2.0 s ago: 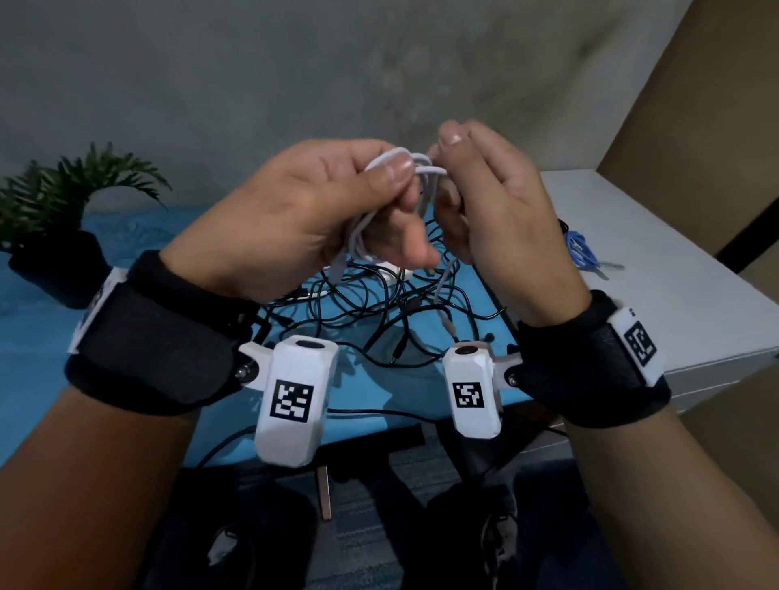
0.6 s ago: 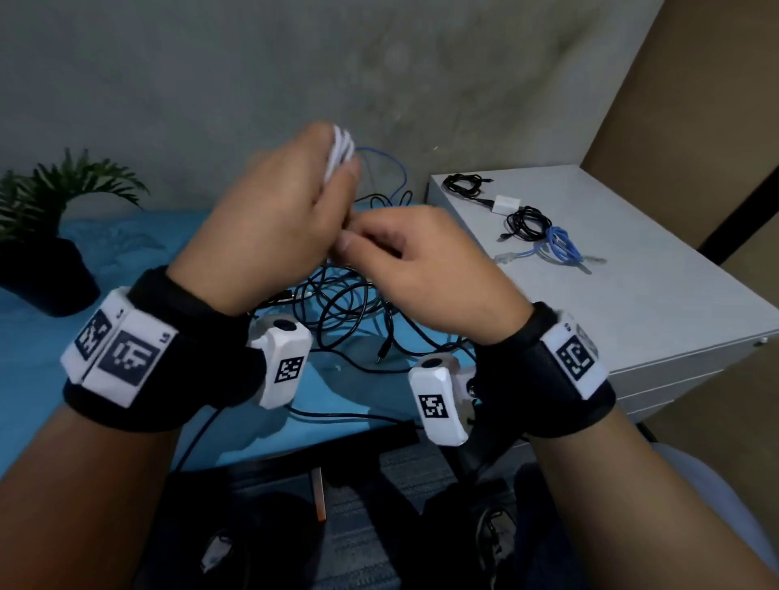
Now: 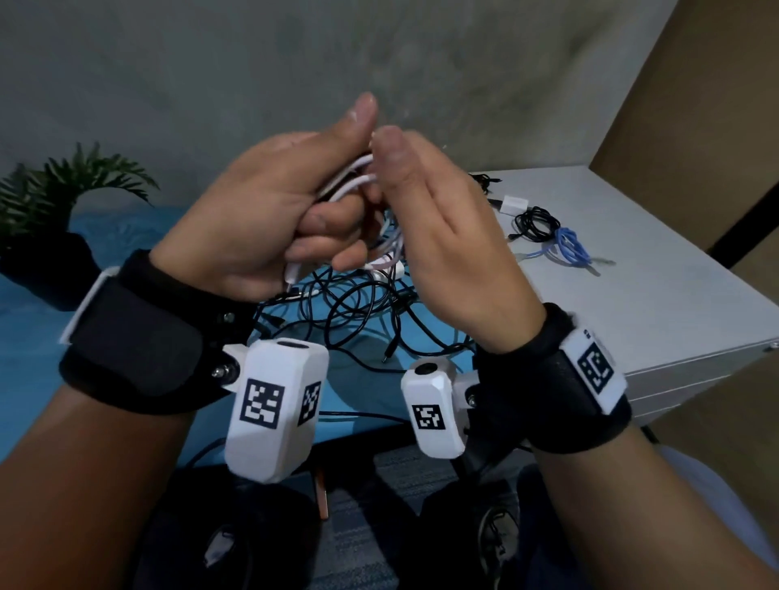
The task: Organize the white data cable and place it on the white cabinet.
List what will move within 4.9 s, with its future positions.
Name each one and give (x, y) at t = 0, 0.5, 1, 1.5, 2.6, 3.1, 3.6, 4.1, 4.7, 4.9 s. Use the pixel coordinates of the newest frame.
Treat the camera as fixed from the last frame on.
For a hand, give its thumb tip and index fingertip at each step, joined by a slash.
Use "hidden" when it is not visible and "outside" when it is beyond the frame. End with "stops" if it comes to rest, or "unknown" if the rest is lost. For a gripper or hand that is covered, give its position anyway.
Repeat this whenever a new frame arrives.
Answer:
white data cable: (353, 185) (364, 199) (393, 179) (408, 175) (377, 200) (367, 234) (371, 222) (365, 225) (384, 204) (385, 208)
left hand: (373, 101)/(372, 204) (375, 105)/(385, 189) (364, 164)/(388, 167) (407, 177)/(391, 172) (400, 186)/(359, 226) (376, 170)/(336, 215) (376, 157)/(380, 168) (367, 142)/(354, 196) (352, 126)/(357, 168) (363, 130)/(374, 143)
right hand: (383, 141)/(366, 188) (402, 142)/(373, 115) (425, 135)/(416, 154) (436, 127)/(406, 150) (400, 161)/(368, 166) (388, 178)/(356, 184) (379, 182)/(346, 180) (408, 171)/(397, 186) (377, 200)/(374, 180) (372, 208)/(357, 200)

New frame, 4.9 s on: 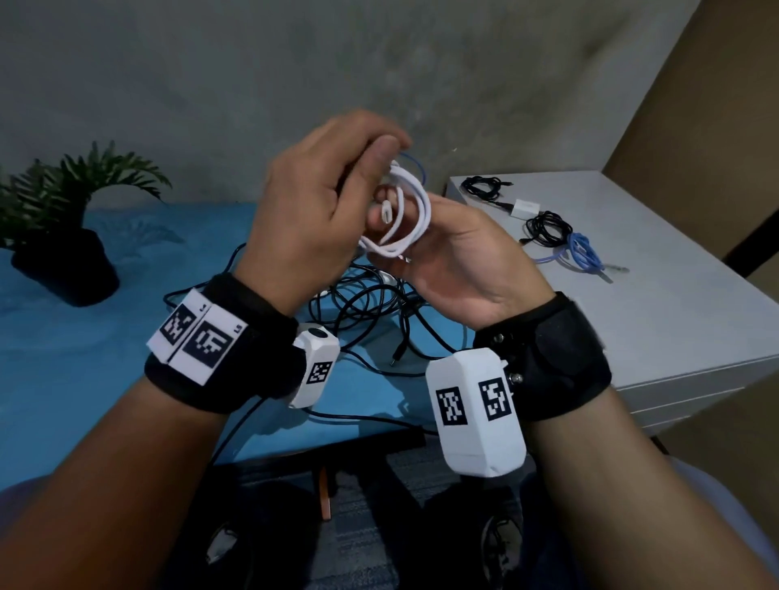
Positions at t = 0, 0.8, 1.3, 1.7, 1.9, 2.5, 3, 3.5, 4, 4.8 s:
white data cable: (399, 212) (384, 190) (371, 198) (350, 194) (366, 200) (371, 218) (390, 208) (378, 212) (493, 197) (575, 275)
left hand: (380, 132)/(390, 146) (382, 132)/(353, 161) (373, 152)/(352, 172) (366, 158)/(342, 187) (364, 157)/(346, 185) (375, 158)/(359, 198) (373, 190)/(388, 186) (375, 200)/(377, 174) (400, 206)/(405, 201) (417, 271)/(410, 275)
right hand: (386, 211)/(372, 203) (378, 209)/(364, 198) (352, 222)/(361, 159) (364, 217)/(354, 189) (363, 220)/(386, 201) (401, 195)/(415, 206) (435, 173)/(437, 184) (408, 207)/(406, 195) (525, 196)/(527, 194) (598, 263)/(602, 282)

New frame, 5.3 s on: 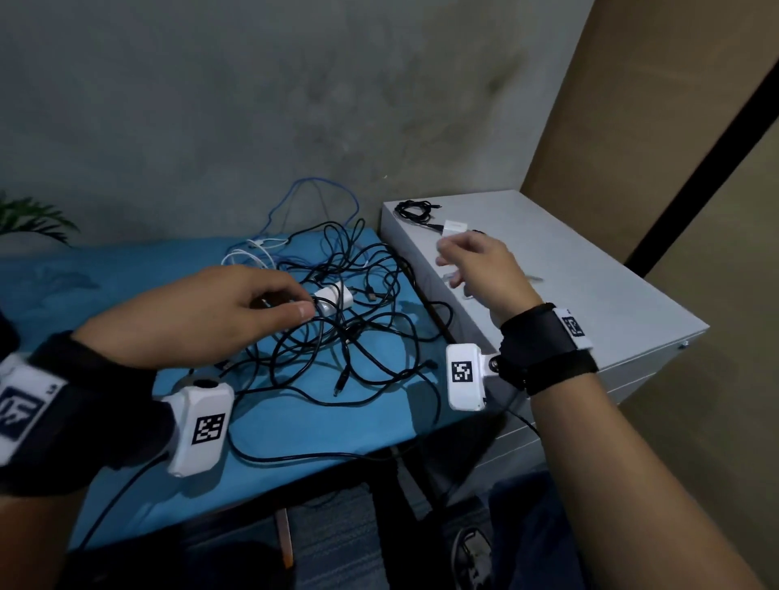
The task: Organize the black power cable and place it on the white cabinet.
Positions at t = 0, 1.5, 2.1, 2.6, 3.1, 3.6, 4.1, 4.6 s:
black power cable with white adapter: (332, 298) (332, 298) (332, 298) (329, 300) (335, 307) (343, 286) (400, 138) (282, 209)
left hand: (316, 306)/(322, 309) (282, 304)/(275, 311) (231, 324)/(217, 333) (277, 324)/(267, 330) (294, 289)/(287, 299) (327, 332)/(346, 314) (313, 320)/(315, 287) (238, 198)/(277, 222)
right hand: (441, 243)/(436, 248) (339, 332)/(332, 259) (332, 291)/(330, 289) (350, 300)/(342, 291) (334, 321)/(340, 295) (339, 290)/(346, 276) (409, 124)/(429, 108) (270, 221)/(278, 186)

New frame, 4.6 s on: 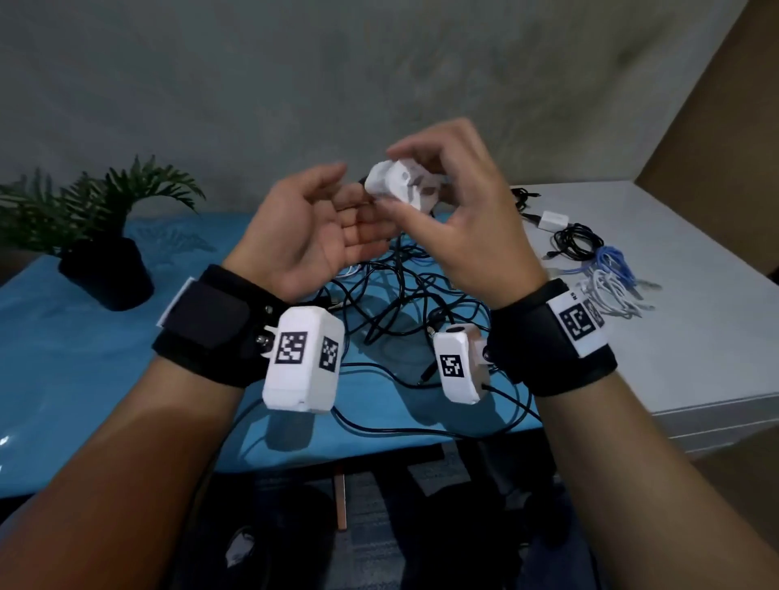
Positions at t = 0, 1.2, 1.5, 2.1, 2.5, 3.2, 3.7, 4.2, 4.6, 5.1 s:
black power cable with white adapter: (399, 185) (363, 253) (366, 229) (360, 215) (362, 193) (367, 218) (384, 220) (375, 200) (354, 237) (321, 241)
left hand: (351, 173)/(387, 199) (388, 212)/(390, 226) (413, 222)/(409, 217) (391, 192)/(400, 211) (391, 153)/(410, 172) (412, 189)/(412, 192) (413, 227)/(422, 234) (397, 192)/(408, 217) (351, 99)/(379, 133) (338, 113)/(366, 143)
right hand: (383, 197)/(394, 161) (399, 194)/(388, 219) (404, 201)/(386, 191) (394, 234)/(388, 224) (413, 262)/(412, 272) (404, 229)/(398, 246) (403, 197)/(399, 192) (398, 253)/(393, 253) (424, 283)/(431, 296) (414, 222)/(411, 188)

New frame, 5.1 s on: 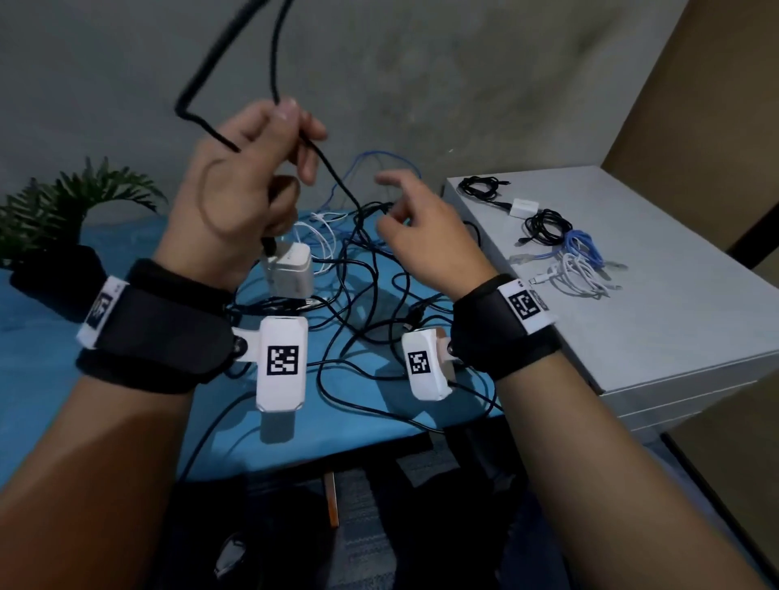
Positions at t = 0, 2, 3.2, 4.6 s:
black power cable with white adapter: (282, 237) (250, 221) (268, 234) (280, 259)
left hand: (289, 104)/(320, 134) (201, 43)/(245, 110) (255, 94)/(287, 130) (289, 113)/(348, 120)
right hand: (380, 214)/(375, 180) (368, 276)/(370, 259) (367, 284)/(366, 271) (355, 186)/(356, 164)

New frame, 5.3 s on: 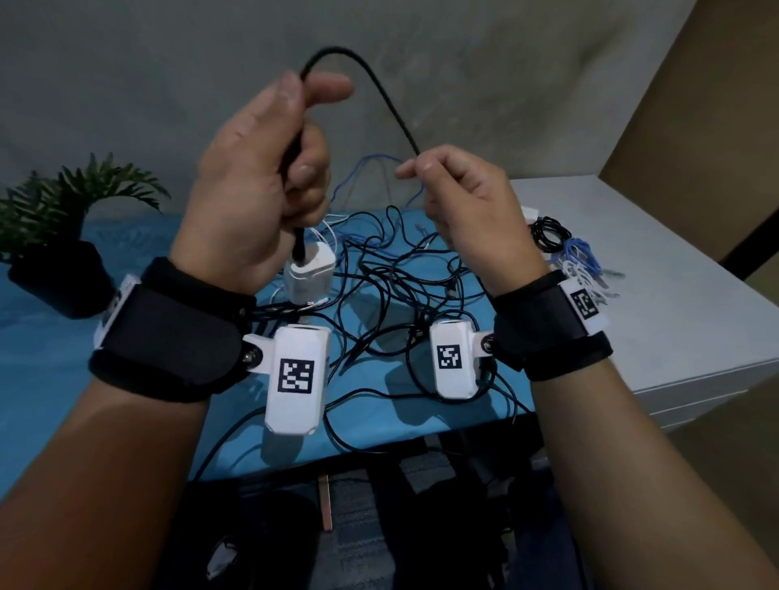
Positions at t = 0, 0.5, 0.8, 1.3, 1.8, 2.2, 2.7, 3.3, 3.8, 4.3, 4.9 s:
black power cable with white adapter: (302, 237) (332, 255) (327, 256) (340, 287) (334, 262) (315, 249) (351, 246) (333, 260) (330, 256) (320, 137) (370, 273)
left hand: (293, 87)/(344, 99) (337, 93)/(392, 101) (334, 137)/(354, 105) (384, 168)/(401, 229) (329, 128)/(393, 134) (315, 129)/(339, 116) (391, 179)/(423, 225) (333, 117)/(409, 118) (334, 118)/(391, 108) (350, 148)/(358, 101) (379, 148)/(367, 196)
right hand: (427, 160)/(405, 178) (352, 236)/(335, 243) (361, 264)/(352, 287) (432, 184)/(428, 174) (397, 193)/(376, 194) (365, 262)/(330, 243) (437, 175)/(436, 167) (386, 161)/(347, 185) (379, 188)/(363, 228) (347, 255)/(330, 263) (428, 135)/(391, 174)

